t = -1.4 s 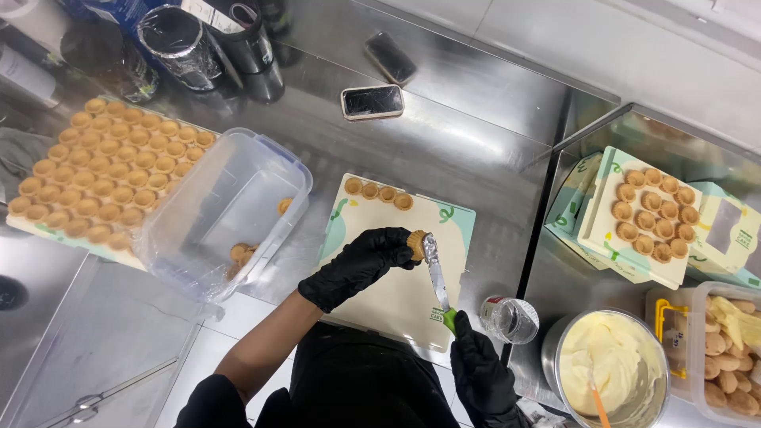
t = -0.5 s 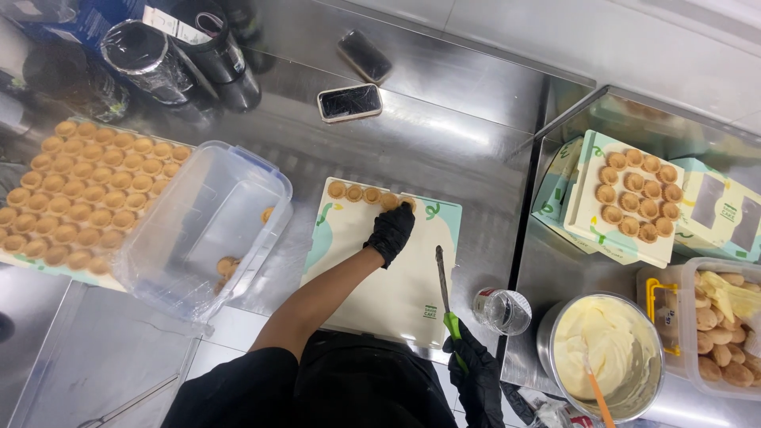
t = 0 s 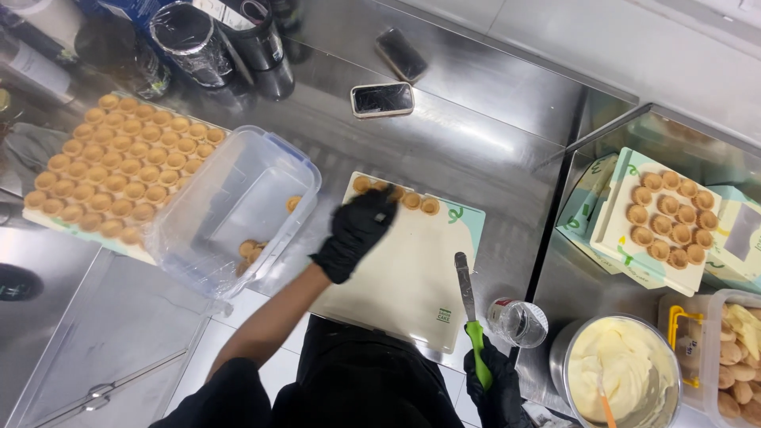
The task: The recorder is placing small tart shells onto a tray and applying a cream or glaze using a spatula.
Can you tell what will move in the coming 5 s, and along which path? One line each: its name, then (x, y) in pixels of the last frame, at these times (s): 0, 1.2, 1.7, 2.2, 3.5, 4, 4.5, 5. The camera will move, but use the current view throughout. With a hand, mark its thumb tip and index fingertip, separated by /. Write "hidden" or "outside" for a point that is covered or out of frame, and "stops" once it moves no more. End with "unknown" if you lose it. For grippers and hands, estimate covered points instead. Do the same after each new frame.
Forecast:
green-handled metal spatula: (470, 311) (456, 310) (453, 299) (466, 303) (471, 306) (510, 314) (528, 356) (528, 342)
small tart shell: hidden (408, 221) (445, 232) (442, 245) (444, 210) stops
small tart shell: hidden (252, 235) (252, 235) (252, 235) (252, 235) (277, 212) (301, 190) (407, 243)
left hand: (392, 205)/(392, 189) (393, 227)/(408, 231) (431, 240)/(439, 237) (431, 247)/(439, 251) (413, 207)/(417, 182) (255, 229)/(251, 219) (308, 203)/(315, 178) (509, 319)/(492, 316)
right hand: (487, 348)/(469, 337) (471, 358)/(460, 334) (458, 351)/(464, 330) (474, 353)/(481, 322) (479, 346)/(473, 328) (522, 360)/(519, 343) (536, 379)/(538, 371) (535, 369)/(528, 361)

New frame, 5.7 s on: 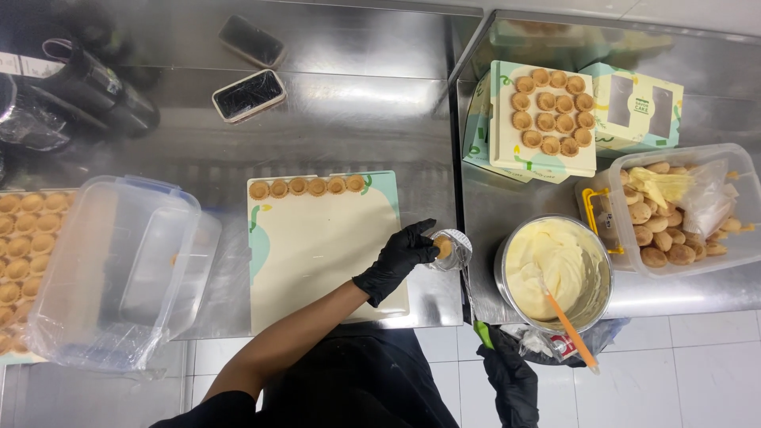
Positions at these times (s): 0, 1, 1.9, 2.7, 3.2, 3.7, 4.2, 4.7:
green-handled metal spatula: (473, 311) (468, 302) (460, 294) (456, 284) (462, 285) (473, 275) (466, 272) (397, 279)
small tart shell: (442, 247) (419, 214) (378, 183) (370, 184) stops
small tart shell: (155, 270) (155, 270) (155, 270) (155, 270) (155, 270) (155, 270) (170, 259) (188, 246)
left hand: (435, 252)/(434, 223) (415, 230)/(422, 212) (376, 198)/(384, 188) (331, 239)/(320, 208) (215, 227)/(197, 207) (187, 281)/(174, 280) (186, 253)/(178, 247) (174, 249)/(174, 239)
right hand: (490, 357)/(495, 336) (471, 335)/(480, 315) (463, 331)/(467, 311) (473, 319)/(469, 302) (480, 318)/(478, 303) (499, 311)/(491, 294) (476, 330)/(462, 300) (423, 313)/(403, 294)

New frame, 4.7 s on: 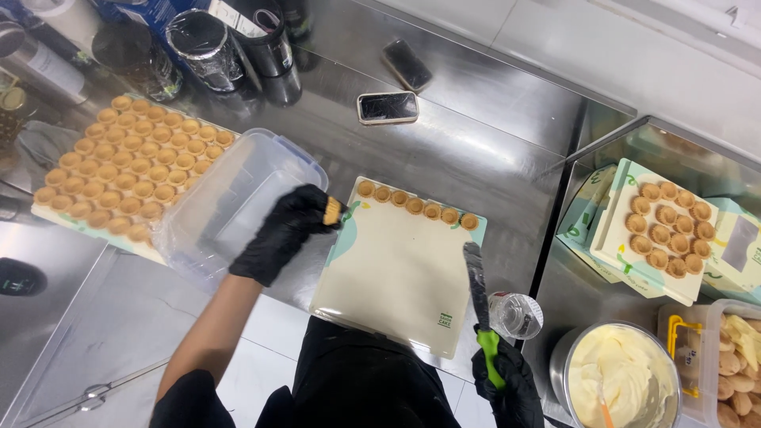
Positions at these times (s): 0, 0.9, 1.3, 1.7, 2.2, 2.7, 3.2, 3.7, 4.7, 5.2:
green-handled metal spatula: (483, 319) (449, 301) (442, 309) (435, 311) (447, 307) (441, 302) (436, 302) (428, 305) (469, 321) (467, 324)
small tart shell: (332, 212) (411, 241) (368, 216) (362, 206) stops
small tart shell: (303, 210) (303, 210) (303, 210) (303, 210) (303, 210) (305, 208) (343, 194) (400, 229) (385, 218) (386, 217)
left hand: (325, 210)/(327, 202) (403, 251)/(412, 256) (374, 228)/(374, 223) (365, 219)/(364, 210) (280, 219)/(271, 208) (308, 211)/(316, 201) (325, 200)/(331, 197) (384, 235)/(391, 234) (381, 236)/(382, 225) (388, 242)/(383, 212)
right hand: (500, 361)/(481, 335) (463, 346)/(466, 312) (456, 350)/(457, 328) (453, 349)/(451, 331) (463, 346)/(458, 328) (457, 337)/(451, 319) (457, 340)/(448, 318) (447, 354)/(448, 319) (488, 350)/(464, 341) (491, 351)/(463, 341)

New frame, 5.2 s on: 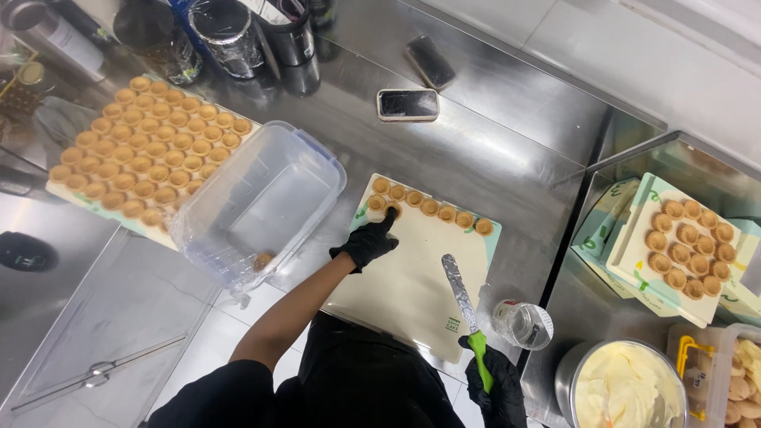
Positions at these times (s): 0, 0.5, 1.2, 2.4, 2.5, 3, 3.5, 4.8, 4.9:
green-handled metal spatula: (471, 323) (476, 314) (465, 311) (456, 305) (463, 305) (464, 301) (480, 322) (520, 335) (531, 332)
small tart shell: (263, 259) (263, 259) (269, 190) (433, 235) (436, 237) (439, 236) (447, 251) (402, 212) (402, 212)
left hand: (393, 237)/(390, 206) (279, 209)/(266, 206) (274, 194)/(278, 192) (416, 244)/(422, 233) (418, 244)/(424, 236) (424, 244)/(429, 244) (431, 253)/(438, 254) (292, 161)/(286, 162) (290, 190)/(284, 183)
right hand: (494, 352)/(465, 340) (494, 346)/(469, 334) (485, 340)/(458, 330) (468, 354)/(476, 323) (472, 353)/(482, 321) (484, 337)/(460, 327) (502, 355)/(482, 345) (528, 365)/(504, 354) (532, 365)/(512, 354)

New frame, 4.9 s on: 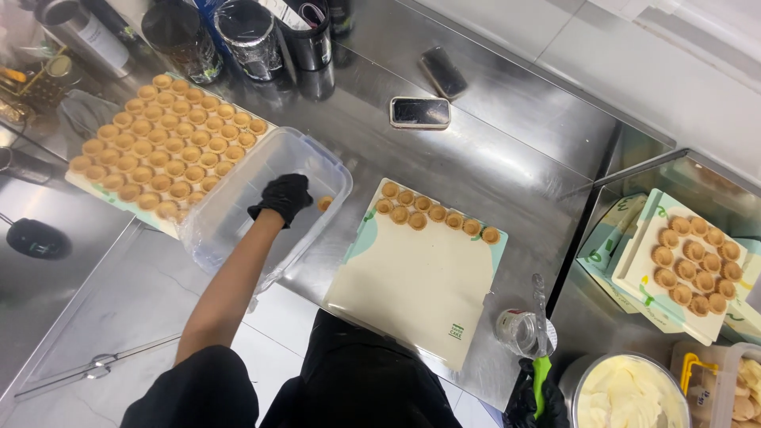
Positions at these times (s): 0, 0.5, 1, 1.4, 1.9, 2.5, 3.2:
green-handled metal spatula: (542, 347) (550, 382) (533, 355) (546, 371) (536, 396) (533, 378) (528, 360)
small tart shell: (325, 203) (373, 227) (422, 251) (507, 322) (538, 331) (525, 319) (438, 232)
left hand: (309, 190)/(304, 183) (314, 190)/(298, 191) (419, 250)/(423, 247) (501, 316)/(507, 322) (535, 328)/(537, 332) (518, 323)/(523, 318) (438, 243)/(437, 233)
right hand: (542, 381)/(522, 369) (571, 425)/(562, 417) (544, 387)/(523, 372) (563, 411)/(552, 403) outside (530, 419)/(539, 403) (539, 419)/(552, 404)

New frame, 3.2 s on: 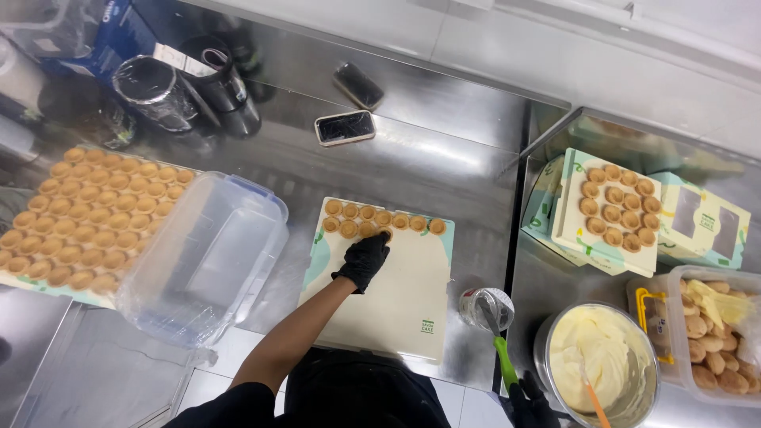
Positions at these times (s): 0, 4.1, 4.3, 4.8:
green-handled metal spatula: (497, 333) hidden hidden (444, 312)
small tart shell: (385, 235) hidden hidden (353, 214)
clear plastic tub of tart shells: hidden (198, 278) (213, 304) (182, 331)
sheet of clear plastic wrap: hidden (223, 264) (240, 291) (211, 319)
left hand: (386, 245)/(384, 236) (50, 389)/(64, 376) (61, 413)/(81, 394) (142, 408)/(153, 398)
right hand: (519, 386)/(527, 368) (351, 276)/(346, 263) (366, 280)/(362, 267) (321, 238)/(309, 250)

